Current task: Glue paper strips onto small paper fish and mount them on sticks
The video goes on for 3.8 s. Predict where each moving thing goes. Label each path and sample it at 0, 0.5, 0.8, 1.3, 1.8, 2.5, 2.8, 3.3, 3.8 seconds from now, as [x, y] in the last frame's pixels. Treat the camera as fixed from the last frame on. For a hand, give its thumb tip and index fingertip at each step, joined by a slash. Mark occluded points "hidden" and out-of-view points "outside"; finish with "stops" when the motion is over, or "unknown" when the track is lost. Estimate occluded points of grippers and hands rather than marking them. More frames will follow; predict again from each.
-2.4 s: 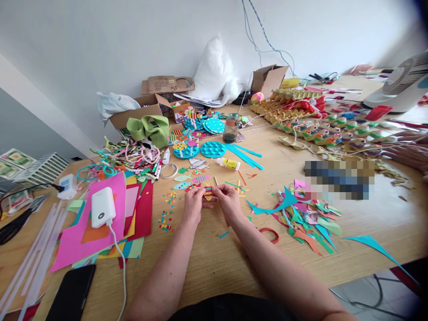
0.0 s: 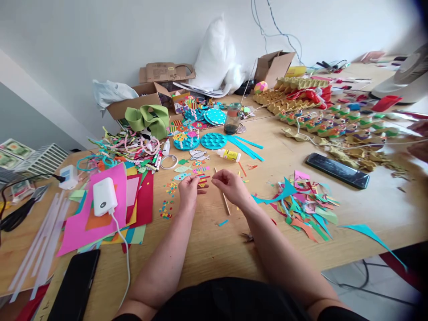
short blue paper strip: [223, 223] [223, 223] [223, 223] [223, 223] [220, 222] [222, 224] [223, 224] [224, 226] [211, 199]
right hand: [213, 181]/[213, 181] [228, 221]/[225, 221] [232, 221]/[229, 222] [232, 222]/[229, 225] [222, 221]/[222, 224] [224, 219]/[226, 223] [228, 218]/[222, 220] [223, 218]/[221, 220] [218, 194]/[216, 198]

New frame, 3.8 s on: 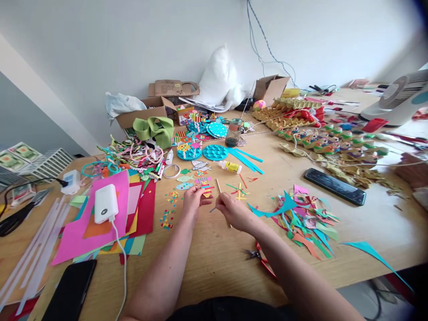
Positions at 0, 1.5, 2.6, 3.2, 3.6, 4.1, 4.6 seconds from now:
short blue paper strip: [213, 210] [214, 187] stops
left hand: [207, 189]/[205, 188] [214, 194]/[214, 189] [210, 192]/[208, 187] [214, 193]/[212, 187] stops
right hand: [220, 205]/[218, 209] [217, 190]/[219, 194] [219, 188]/[222, 193] [217, 188]/[223, 189] stops

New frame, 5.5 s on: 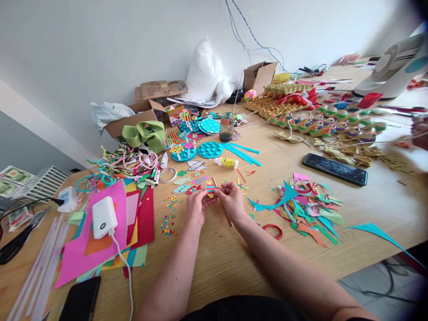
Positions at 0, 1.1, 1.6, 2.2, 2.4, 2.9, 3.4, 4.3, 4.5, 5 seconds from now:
right hand: [213, 188]/[223, 186] [218, 185]/[222, 187] [214, 191]/[213, 194] stops

